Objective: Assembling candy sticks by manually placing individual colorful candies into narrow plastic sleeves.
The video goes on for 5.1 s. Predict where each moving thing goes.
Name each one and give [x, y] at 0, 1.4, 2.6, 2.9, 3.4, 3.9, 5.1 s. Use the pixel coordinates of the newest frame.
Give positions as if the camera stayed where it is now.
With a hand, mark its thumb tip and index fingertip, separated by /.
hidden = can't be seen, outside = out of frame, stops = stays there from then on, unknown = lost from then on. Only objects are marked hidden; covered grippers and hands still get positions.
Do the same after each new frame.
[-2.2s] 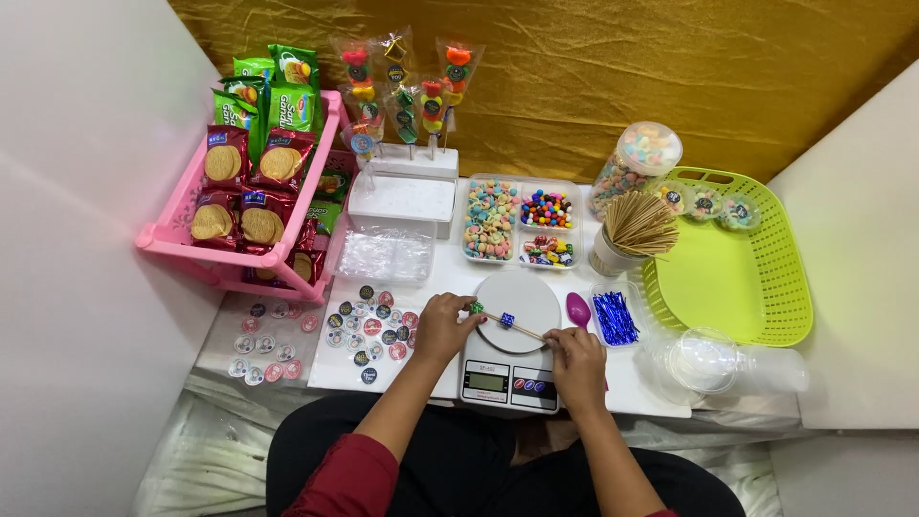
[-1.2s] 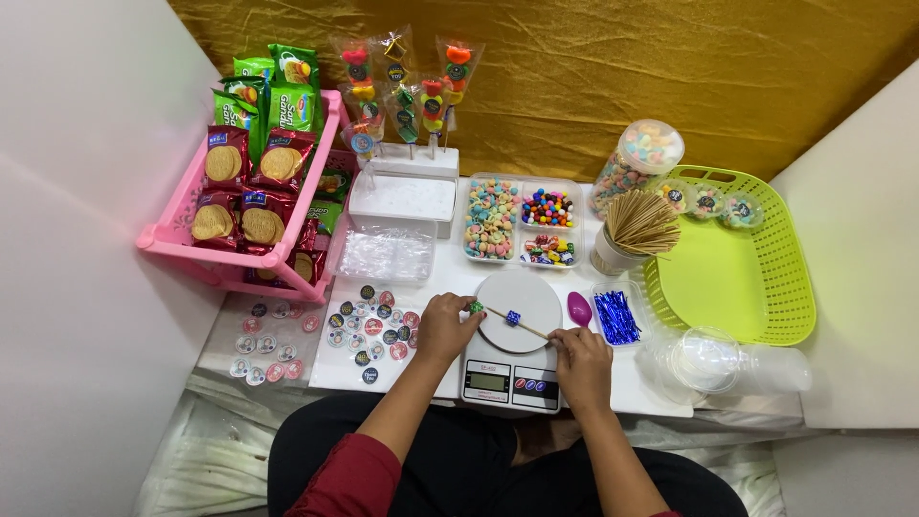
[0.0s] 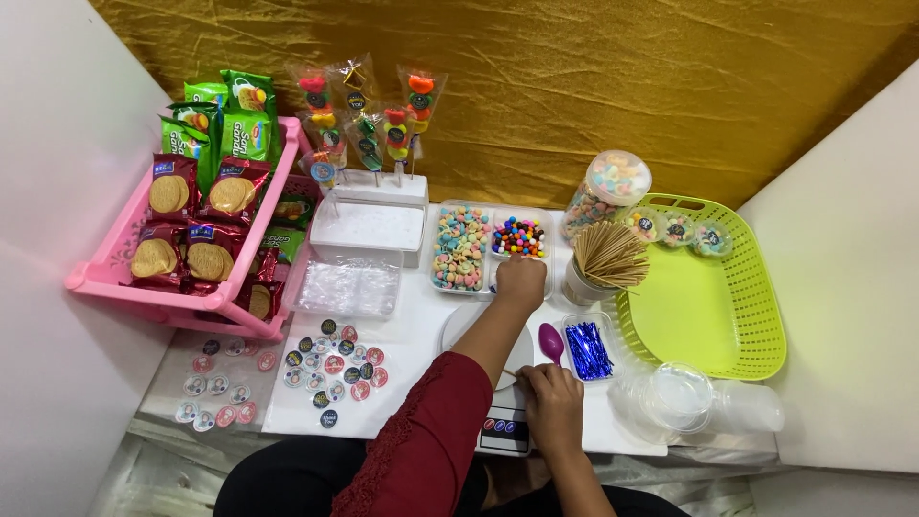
wooden skewer with blue cube candy: [508, 373] [487, 365] [478, 364] [478, 364] [479, 367] [481, 362] [482, 360]
left hand: [530, 281]/[531, 281] [444, 358]/[453, 344] [450, 365]/[457, 351] [453, 367]/[460, 341] [456, 369]/[456, 353] [470, 345]/[472, 323] [496, 272]/[508, 262]

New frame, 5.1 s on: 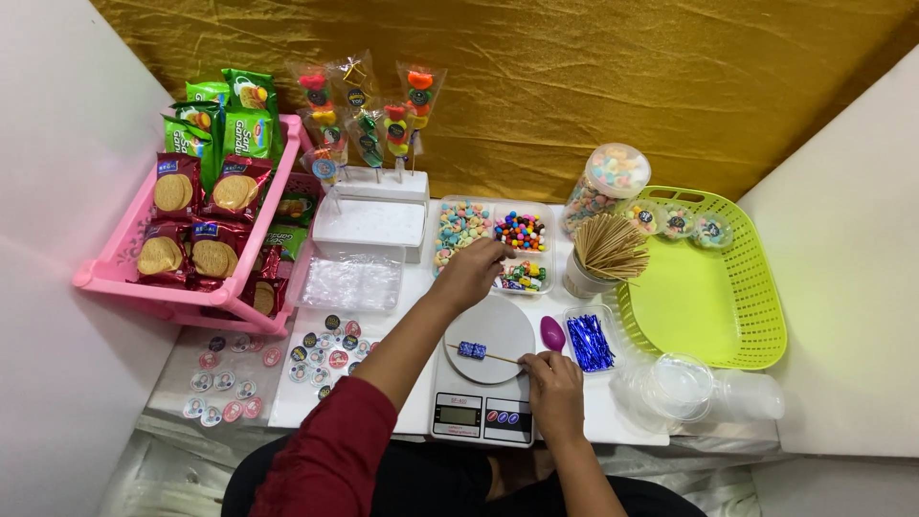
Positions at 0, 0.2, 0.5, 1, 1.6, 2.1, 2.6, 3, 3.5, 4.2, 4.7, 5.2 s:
red cube candy: hidden [465, 303] [457, 314] [446, 330] [445, 341] [447, 340] [447, 341] [448, 339] [451, 345] [444, 337] stops
left hand: [497, 267]/[509, 257] [465, 310]/[482, 297] [458, 336]/[471, 319] [446, 344]/[446, 319] [440, 346]/[448, 332] [442, 349]/[448, 333] [444, 350]/[449, 333] [444, 350]/[449, 334] [445, 353]/[453, 337] [447, 346]/[440, 334] [446, 347]/[440, 336] [451, 350]/[439, 318]

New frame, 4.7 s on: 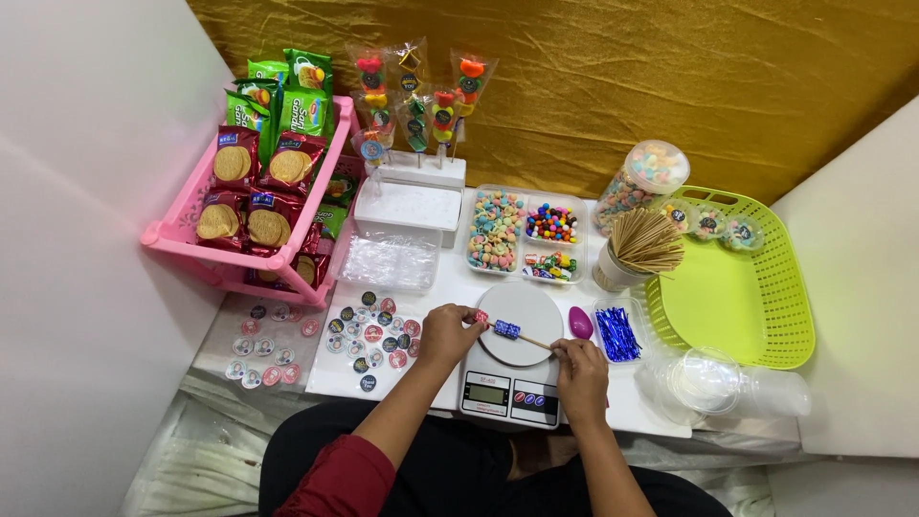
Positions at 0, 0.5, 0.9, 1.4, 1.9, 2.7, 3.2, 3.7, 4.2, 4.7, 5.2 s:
left hand: [481, 327]/[475, 317] [486, 329]/[475, 299] [478, 331]/[482, 316] [478, 330]/[483, 317] [482, 334]/[487, 319] [486, 338]/[488, 323] [487, 339]/[488, 324] [486, 339]/[492, 312] [500, 339]/[505, 334] [501, 340]/[508, 318] [386, 264]/[398, 238]

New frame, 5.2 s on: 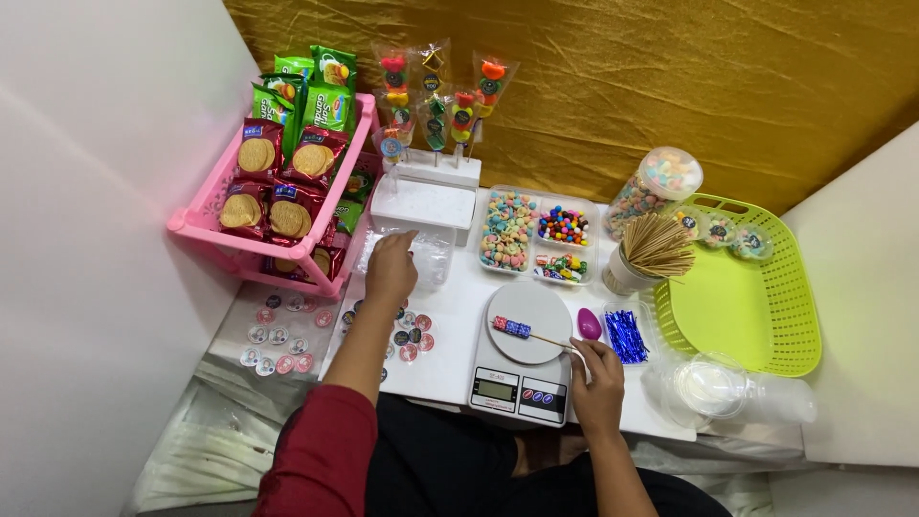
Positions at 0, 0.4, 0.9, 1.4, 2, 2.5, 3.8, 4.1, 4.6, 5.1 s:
wooden skewer with blue cube candy: [531, 335] [533, 336] [530, 337] [530, 337] [534, 337] [543, 345] [560, 341] [561, 344] [558, 345] [548, 343]
blue cube candy: [513, 327] [514, 327] [514, 331] [514, 331] [515, 329] [523, 336] [542, 331] [543, 335] [538, 336] [530, 335]
red cube candy: [500, 323] [501, 323] [501, 324] [501, 326] [502, 326] [511, 331] [530, 326] [531, 329] [525, 331] hidden
clear plastic sleeve: hidden [408, 247] [529, 310] [526, 309] [519, 307] [520, 300] [508, 313] [508, 314] [512, 319] [527, 328]
left hand: [402, 259]/[414, 234] [407, 255]/[406, 249] [508, 323]/[505, 313] [496, 304]/[488, 284] [483, 314]/[472, 290] [502, 312]/[511, 292] [504, 330]/[507, 323] [501, 332]/[505, 324] [506, 336]/[512, 321] [526, 347]/[528, 330]
right hand: [571, 360]/[571, 341] [573, 355]/[574, 337] [540, 335]/[564, 304] [566, 326]/[565, 322] [552, 349]/[546, 338] [567, 355]/[565, 354] [586, 352]/[583, 354] [586, 355]/[584, 356] [582, 351]/[581, 353] [574, 352]/[572, 352]

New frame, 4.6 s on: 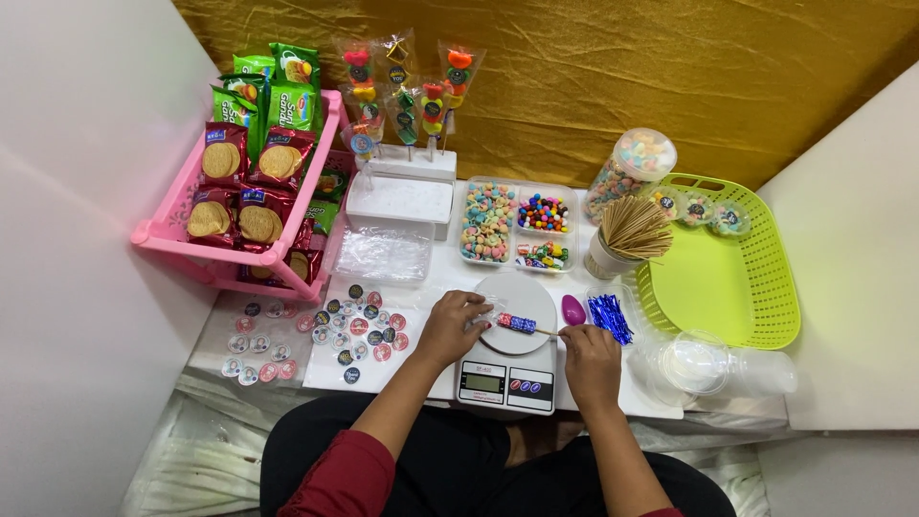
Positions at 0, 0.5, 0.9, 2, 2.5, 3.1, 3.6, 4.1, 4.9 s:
wooden skewer with blue cube candy: [537, 330] [528, 329] [524, 327] [507, 327] [501, 328] [501, 325] [492, 318] [483, 321] [496, 383]
blue cube candy: [517, 323] [509, 323] [505, 323] [484, 320] [479, 320] [478, 316] [469, 303] [462, 298] [503, 353]
red cube candy: [504, 319] hidden hidden [473, 316] [468, 316] [466, 312] [457, 296] [453, 287] [505, 337]
clear plastic sleeve: [491, 307] [506, 316] [510, 317] [496, 320] [499, 324] [500, 322] [491, 315] [484, 313] [498, 375]
left hand: [486, 325]/[491, 310] [507, 335]/[507, 318] [502, 326]/[507, 312] [469, 323]/[445, 301] [471, 325]/[460, 304] [473, 320]/[461, 300] [480, 313]/[463, 290] [476, 318]/[472, 299] [498, 385]/[478, 317]
right hand: [562, 335]/[561, 337] [554, 336]/[552, 336] [559, 342]/[558, 336] [549, 342]/[544, 338] [542, 340]/[539, 339] [542, 343]/[536, 339] [524, 344]/[523, 339] [509, 357]/[511, 346] [505, 373]/[510, 346]

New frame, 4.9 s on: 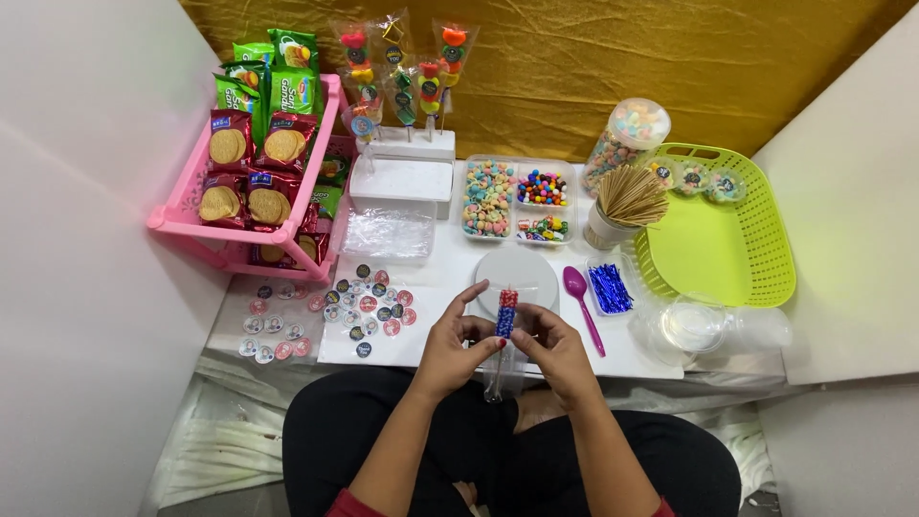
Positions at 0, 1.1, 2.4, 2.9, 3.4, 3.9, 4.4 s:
wooden skewer with blue cube candy: [501, 342] [503, 342] [510, 339] [502, 335] [503, 338] [517, 331] [510, 341]
blue cube candy: [507, 313] [507, 316] [514, 314] [502, 308] [503, 314] [525, 307] [515, 319]
red cube candy: [508, 299] [511, 302] [515, 298] [504, 292] [504, 298] [530, 291] [518, 303]
clear plastic sleeve: [503, 336] [505, 335] [511, 331] [502, 327] [503, 331] [515, 322] [510, 336]
left hand: [503, 345]/[482, 283] [502, 341]/[499, 336] [508, 346]/[505, 337] [499, 337]/[501, 334] [500, 334]/[500, 332] [502, 337]/[499, 323] [512, 341]/[507, 335]
right hand: [510, 333]/[514, 309] [496, 366]/[517, 313] [503, 359]/[523, 313] [499, 354]/[512, 311] [502, 344]/[505, 334] [510, 340]/[510, 343] [505, 346]/[508, 349]

